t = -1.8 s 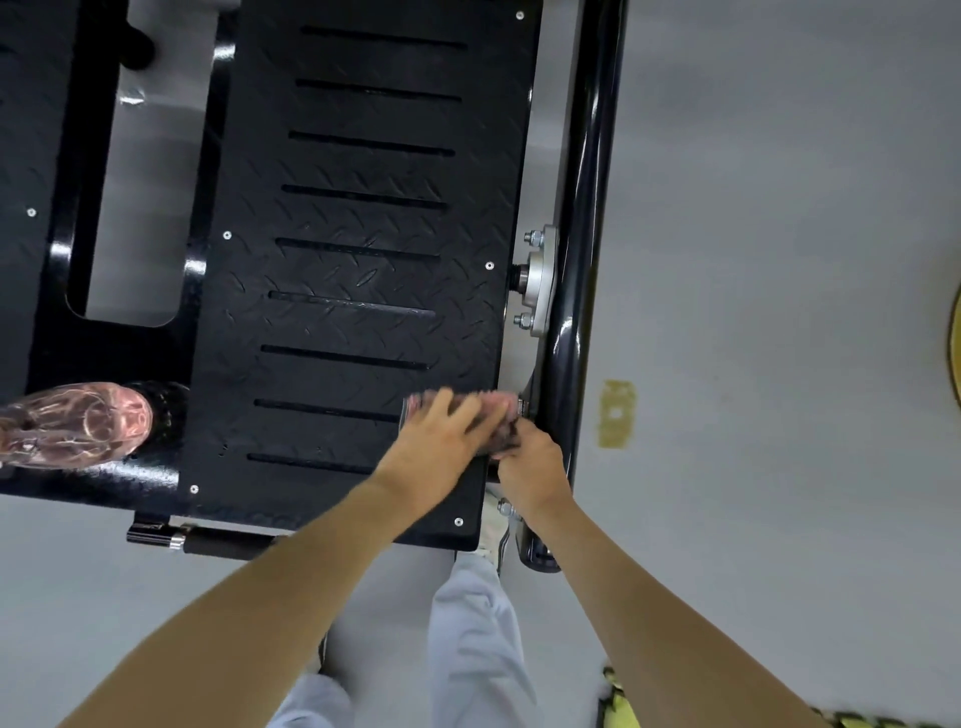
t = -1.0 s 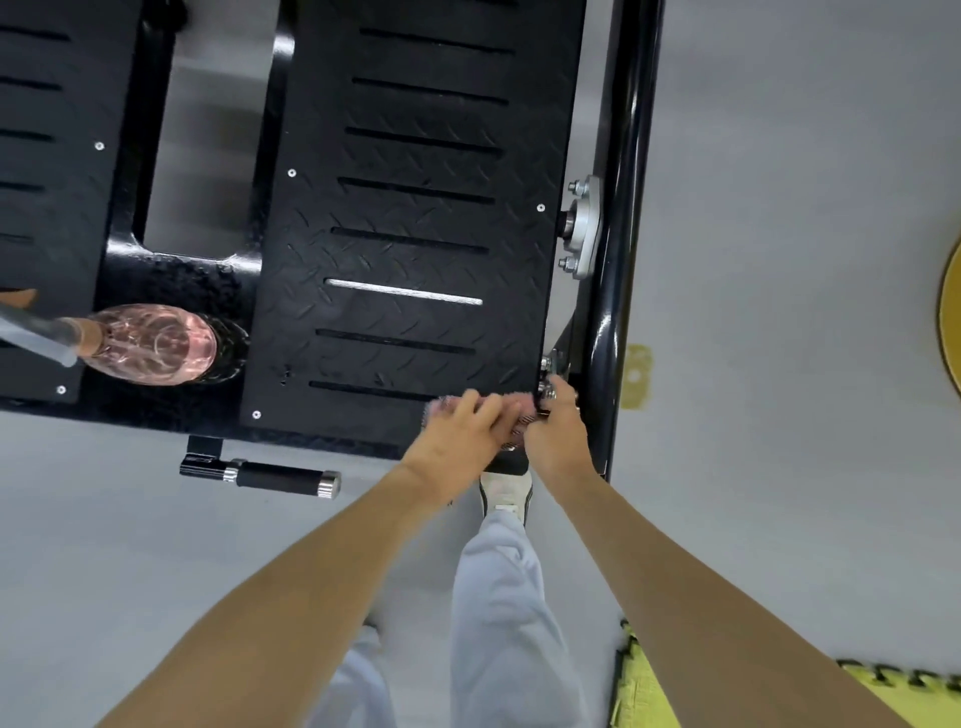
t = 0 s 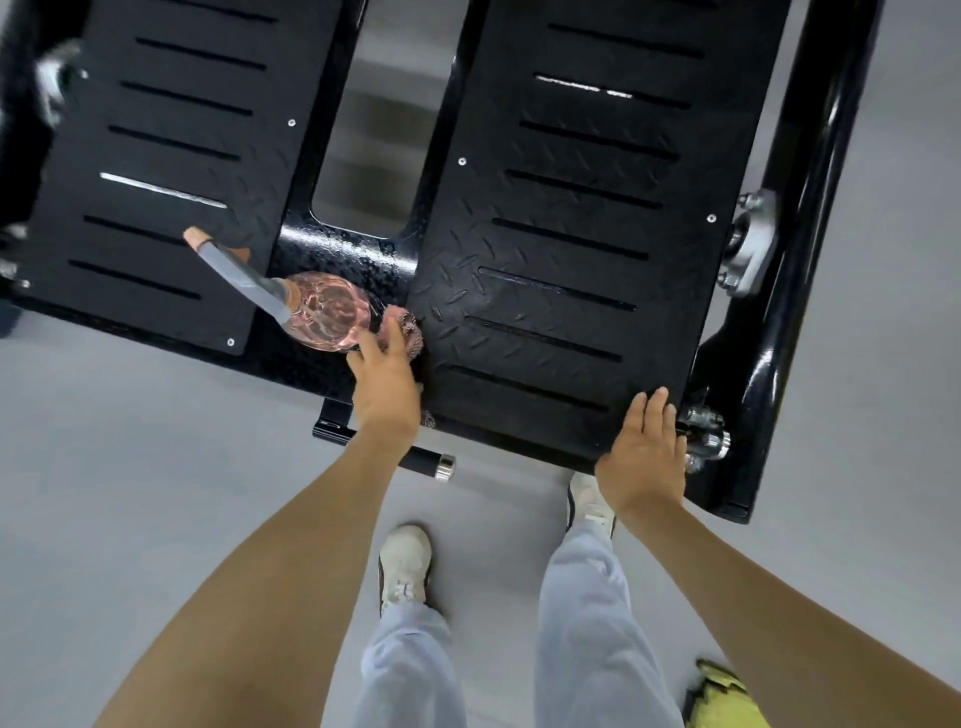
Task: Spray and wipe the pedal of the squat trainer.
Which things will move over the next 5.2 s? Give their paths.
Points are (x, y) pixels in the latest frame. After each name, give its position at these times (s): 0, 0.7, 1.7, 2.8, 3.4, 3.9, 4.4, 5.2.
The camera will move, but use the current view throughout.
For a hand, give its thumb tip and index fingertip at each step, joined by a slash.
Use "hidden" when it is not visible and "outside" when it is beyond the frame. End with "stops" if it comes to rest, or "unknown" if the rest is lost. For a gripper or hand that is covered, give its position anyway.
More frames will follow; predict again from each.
pink cleaning cloth: (402, 333) (404, 368) (646, 491) (651, 467) (589, 415) (527, 398) (530, 402) (470, 319)
left hand: (409, 385)/(387, 315) (406, 426)/(388, 350) (634, 522)/(670, 463) (605, 479)/(660, 436) (554, 429)/(584, 386) (510, 428)/(514, 381) (490, 422)/(523, 373) (463, 361)/(461, 307)
right hand: (614, 450)/(651, 389) (617, 451)/(649, 393) (690, 453)/(681, 392) (701, 441)/(690, 403) (649, 460)/(654, 403) (632, 464)/(640, 409) (629, 463)/(640, 403) (624, 416)/(641, 355)

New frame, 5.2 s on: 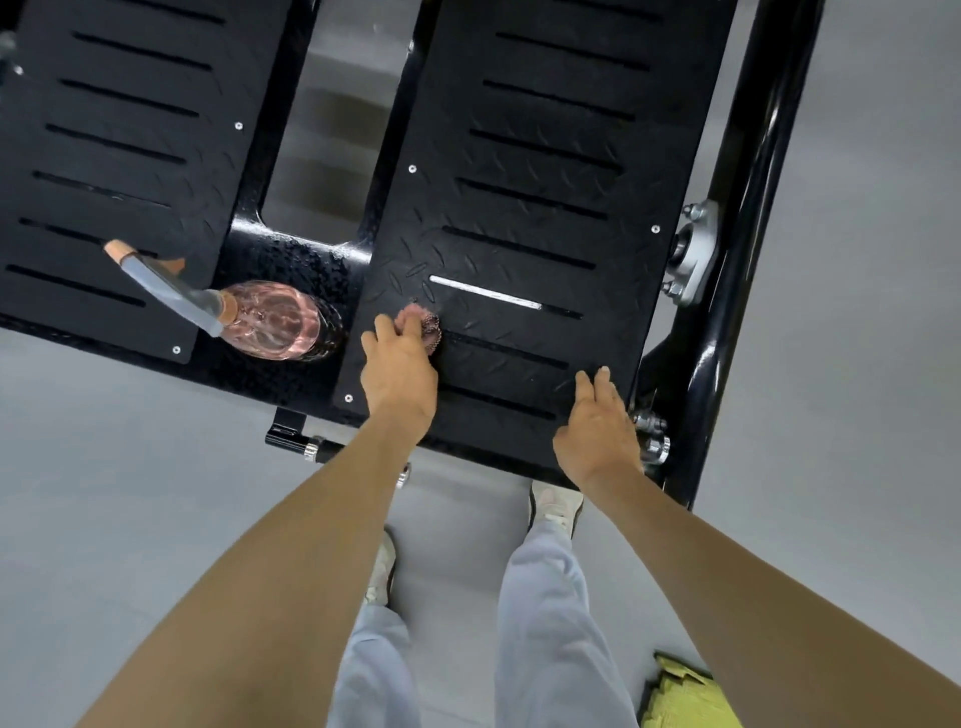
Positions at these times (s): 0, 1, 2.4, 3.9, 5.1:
pink cleaning cloth: (420, 327) (493, 354) (578, 318) (595, 273) (517, 198)
left hand: (413, 369)/(412, 315) (471, 381)/(493, 333) (555, 344)/(575, 298) (569, 300)/(592, 246) (494, 223)/(509, 176)
right hand: (570, 424)/(588, 363) (578, 428)/(589, 367) (580, 387)/(609, 326) (571, 337)/(632, 247) (589, 332)/(633, 245)

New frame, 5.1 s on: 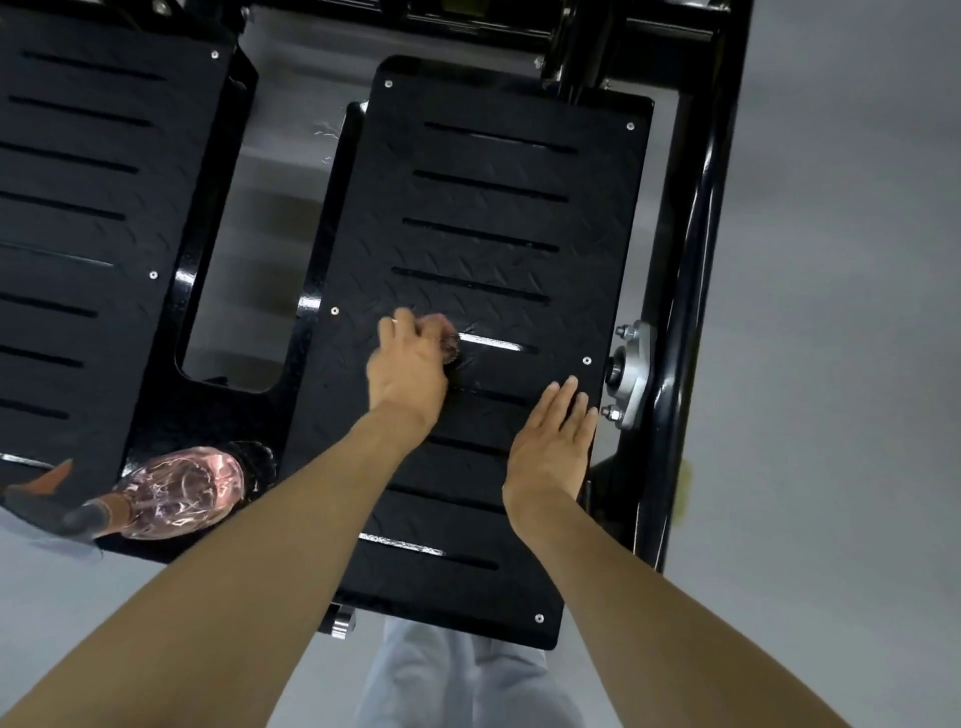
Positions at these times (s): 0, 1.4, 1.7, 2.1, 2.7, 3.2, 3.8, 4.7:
pink cleaning cloth: (441, 338) (419, 277) (534, 303) (397, 281) (545, 278) (497, 242) (425, 230) (554, 194)
left hand: (418, 366)/(432, 315) (395, 301)/(404, 263) (507, 322)/(529, 275) (384, 319)/(399, 261) (517, 301)/(542, 258) (471, 268)/(496, 218) (407, 258)/(421, 206) (525, 229)/(560, 171)
right hand: (528, 467)/(562, 383) (539, 357)/(575, 290) (567, 372)/(574, 293) (573, 375)/(574, 296) (565, 327)/(575, 301) (564, 292)/(601, 229) (556, 323)/(597, 236) (544, 276)/(599, 221)

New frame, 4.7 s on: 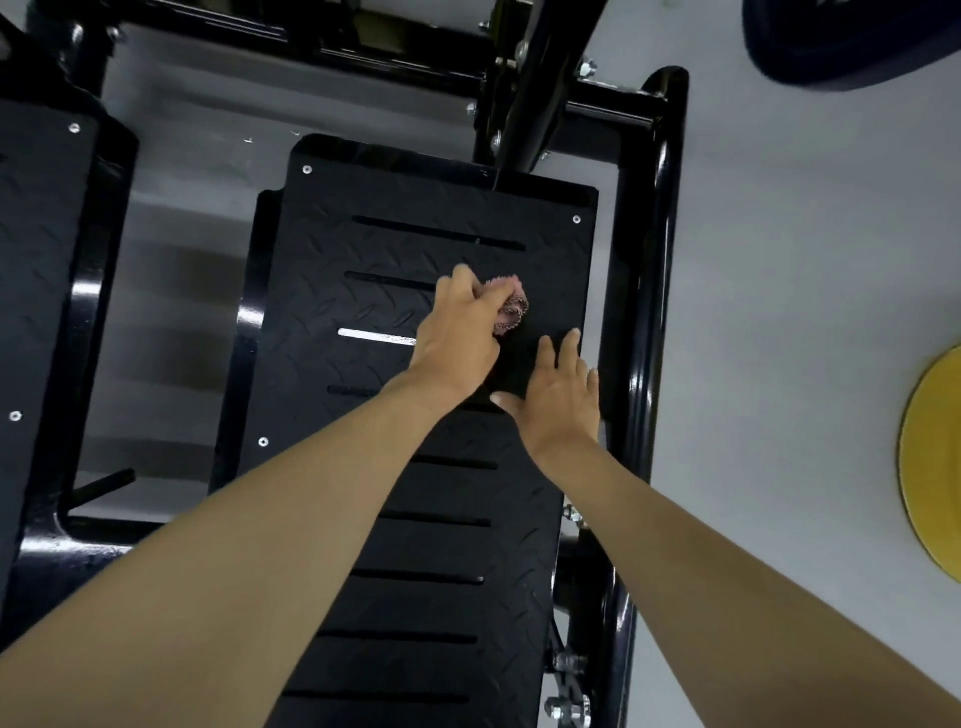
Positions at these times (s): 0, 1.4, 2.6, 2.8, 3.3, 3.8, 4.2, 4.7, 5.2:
pink cleaning cloth: (505, 303) (353, 290) (343, 238) (397, 236) (524, 261) (622, 214) (439, 165) (506, 186) (295, 144)
left hand: (476, 340)/(509, 278) (333, 295)/(352, 255) (332, 269)/(337, 203) (382, 261)/(386, 210) (489, 268)/(543, 233) (599, 216)/(615, 199) (407, 197)/(421, 150) (473, 215)/(502, 157) (286, 203)/(281, 159)
right hand: (498, 389)/(551, 326) (499, 374)/(544, 287) (500, 372)/(542, 289) (499, 373)/(540, 290) (498, 372)/(541, 289) (509, 354)/(533, 292) (519, 365)/(542, 290) (503, 372)/(540, 291) (506, 373)/(541, 288)

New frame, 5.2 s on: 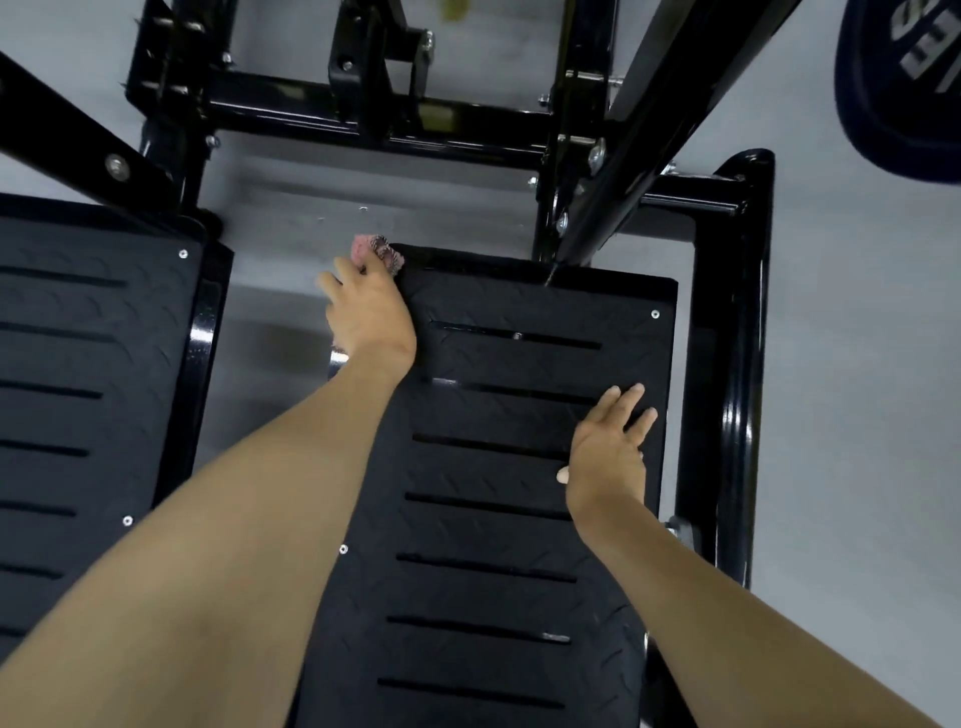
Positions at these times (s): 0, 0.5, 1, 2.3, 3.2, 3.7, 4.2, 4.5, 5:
pink cleaning cloth: (375, 255) (359, 331) (342, 429) (301, 691) outside outside outside outside outside
left hand: (366, 311)/(362, 268) (348, 392)/(344, 337) (336, 503)/(321, 436) outside/(273, 697) outside outside outside outside outside
right hand: (582, 472)/(620, 385) (564, 466)/(620, 384) (560, 469)/(621, 385) outside/(442, 642) outside outside outside outside outside

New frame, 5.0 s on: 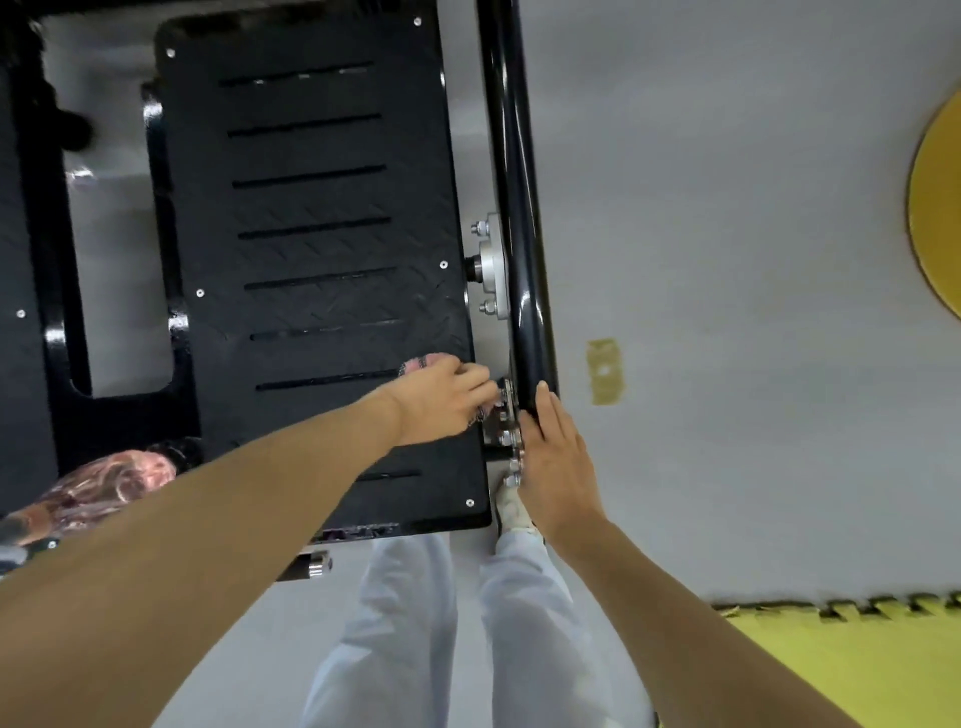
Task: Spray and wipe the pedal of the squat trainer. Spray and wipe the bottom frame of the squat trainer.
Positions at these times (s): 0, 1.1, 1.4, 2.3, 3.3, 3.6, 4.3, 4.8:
pink cleaning cloth: (428, 368) (463, 243) (449, 130) outside (306, 377) (274, 444) (259, 421) (301, 364)
pink spray bottle with gray nozzle: (102, 488) (102, 488) (102, 488) (102, 488) (102, 488) (102, 488) (157, 389) (297, 210)
left hand: (435, 385)/(460, 389) (429, 225)/(456, 227) (417, 112)/(459, 108) (303, 8)/outside (204, 399)/(210, 358) (2, 532)/outside (27, 410)/(44, 420) outside
right hand: (529, 458)/(522, 394) (510, 188)/(538, 170) (521, 185)/(534, 171) (515, 203)/(533, 183) (283, 362)/(316, 354) (244, 459)/(289, 409) (252, 435)/(243, 451) (360, 194)/(281, 277)

